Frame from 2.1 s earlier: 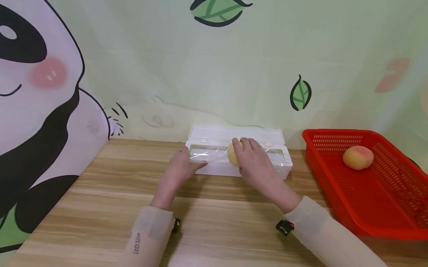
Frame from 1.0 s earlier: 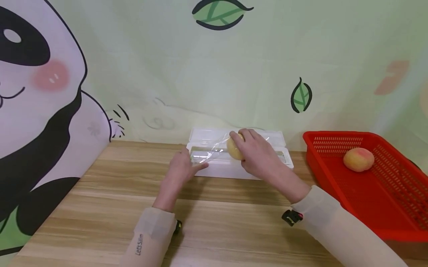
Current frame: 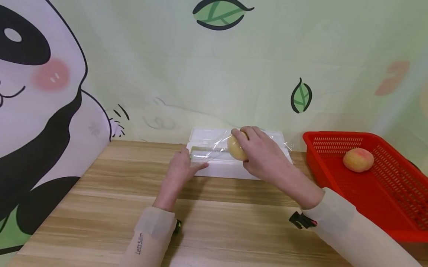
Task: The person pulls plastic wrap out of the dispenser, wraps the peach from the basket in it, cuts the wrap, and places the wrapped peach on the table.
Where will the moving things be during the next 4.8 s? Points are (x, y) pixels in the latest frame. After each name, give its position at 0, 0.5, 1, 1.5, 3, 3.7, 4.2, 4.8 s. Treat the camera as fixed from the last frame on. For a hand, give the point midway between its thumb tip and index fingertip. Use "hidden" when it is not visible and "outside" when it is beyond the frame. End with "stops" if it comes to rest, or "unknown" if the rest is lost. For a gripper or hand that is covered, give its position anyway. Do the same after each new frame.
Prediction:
yellow-pink peach: (238, 147) (239, 147) (241, 148) (243, 150) (246, 186) (243, 198) (242, 196) (243, 190)
clear plastic wrap sheet: (219, 148) (220, 147) (219, 148) (218, 151) (221, 185) (221, 196) (227, 189) (235, 185)
left hand: (197, 157) (197, 156) (196, 156) (196, 157) (188, 160) (222, 168) (233, 190) (234, 190)
right hand: (234, 146) (235, 146) (236, 147) (238, 149) (242, 182) (236, 194) (234, 191) (237, 179)

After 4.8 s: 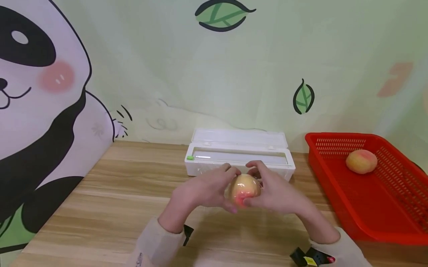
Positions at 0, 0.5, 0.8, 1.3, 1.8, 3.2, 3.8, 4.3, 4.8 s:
yellow-pink peach: (245, 191) (246, 187) (245, 186) (243, 183) (242, 182) (242, 173) (242, 169) (242, 165) (241, 165)
clear plastic wrap sheet: (237, 185) (240, 182) (244, 179) (257, 182) (259, 182) (226, 173) (223, 170) stops
left hand: (236, 191) (240, 185) (240, 184) (238, 181) (237, 176) (230, 169) (217, 167) (214, 162) (213, 160)
right hand: (239, 180) (240, 176) (239, 177) (255, 181) (263, 176) (239, 172) (239, 167) (241, 161) (240, 163)

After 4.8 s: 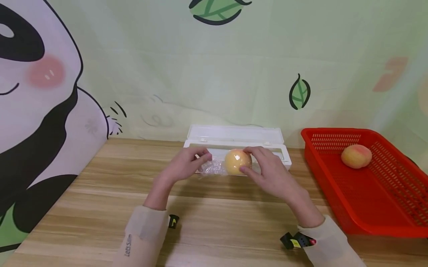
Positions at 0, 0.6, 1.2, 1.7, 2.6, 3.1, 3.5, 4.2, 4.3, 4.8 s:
yellow-pink peach: (237, 162) (239, 161) (239, 160) (239, 158) (236, 152) (237, 150) (237, 149) (236, 145) (236, 145) (236, 142)
clear plastic wrap sheet: (218, 165) (230, 163) (240, 161) (251, 162) (230, 154) (218, 151) (217, 149) (218, 144) (218, 144) (217, 140)
left hand: (210, 157) (230, 161) (232, 159) (232, 155) (230, 151) (199, 134) (187, 150) (196, 151) stops
right hand: (236, 160) (237, 157) (247, 156) (252, 154) (234, 159) (232, 156) (231, 153) (233, 144) (232, 144) (232, 140)

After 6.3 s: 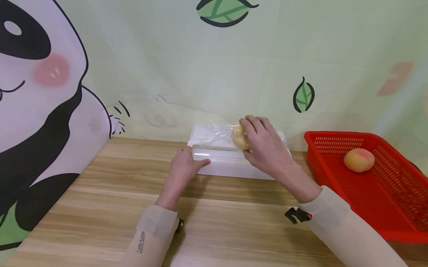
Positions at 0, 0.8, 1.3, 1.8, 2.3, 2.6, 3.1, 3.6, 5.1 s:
yellow-pink peach: (243, 136) (246, 134) (249, 135) (249, 151) (249, 171) (246, 181) (243, 188) (239, 187) (242, 176)
clear plastic wrap sheet: (222, 136) (223, 134) (224, 134) (224, 148) (224, 166) (222, 175) (220, 183) (219, 183) (231, 174)
left hand: (200, 155) (199, 154) (199, 155) (199, 155) (190, 155) (188, 154) (189, 150) (195, 143) (233, 172)
right hand: (239, 135) (241, 135) (242, 136) (244, 152) (243, 168) (240, 179) (237, 185) (235, 183) (237, 167)

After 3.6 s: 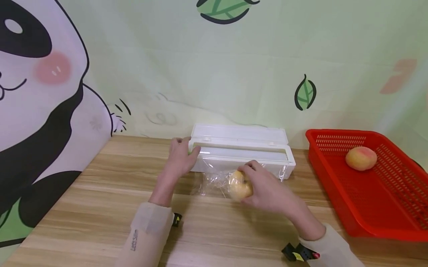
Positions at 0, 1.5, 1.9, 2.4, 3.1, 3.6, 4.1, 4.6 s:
yellow-pink peach: (240, 185) (242, 174) (242, 170) (238, 164) (242, 158) (241, 157) (241, 154) (241, 149)
clear plastic wrap sheet: (219, 181) (232, 172) (233, 166) (229, 161) (222, 159) (222, 158) (221, 156) (220, 151)
left hand: (196, 141) (234, 170) (235, 165) (235, 156) (190, 156) (198, 156) stops
right hand: (235, 182) (238, 165) (235, 168) (233, 166) (236, 158) (235, 155) (235, 151) (235, 147)

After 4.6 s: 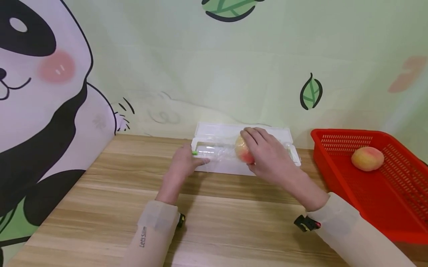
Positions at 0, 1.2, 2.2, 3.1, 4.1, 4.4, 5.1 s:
yellow-pink peach: (246, 148) (250, 158) (244, 181) (243, 184) (240, 191) stops
clear plastic wrap sheet: (225, 151) (226, 160) (223, 178) (224, 179) (219, 187) stops
right hand: (240, 147) (243, 156) (236, 179) (238, 183) (219, 159) (202, 159) (195, 159)

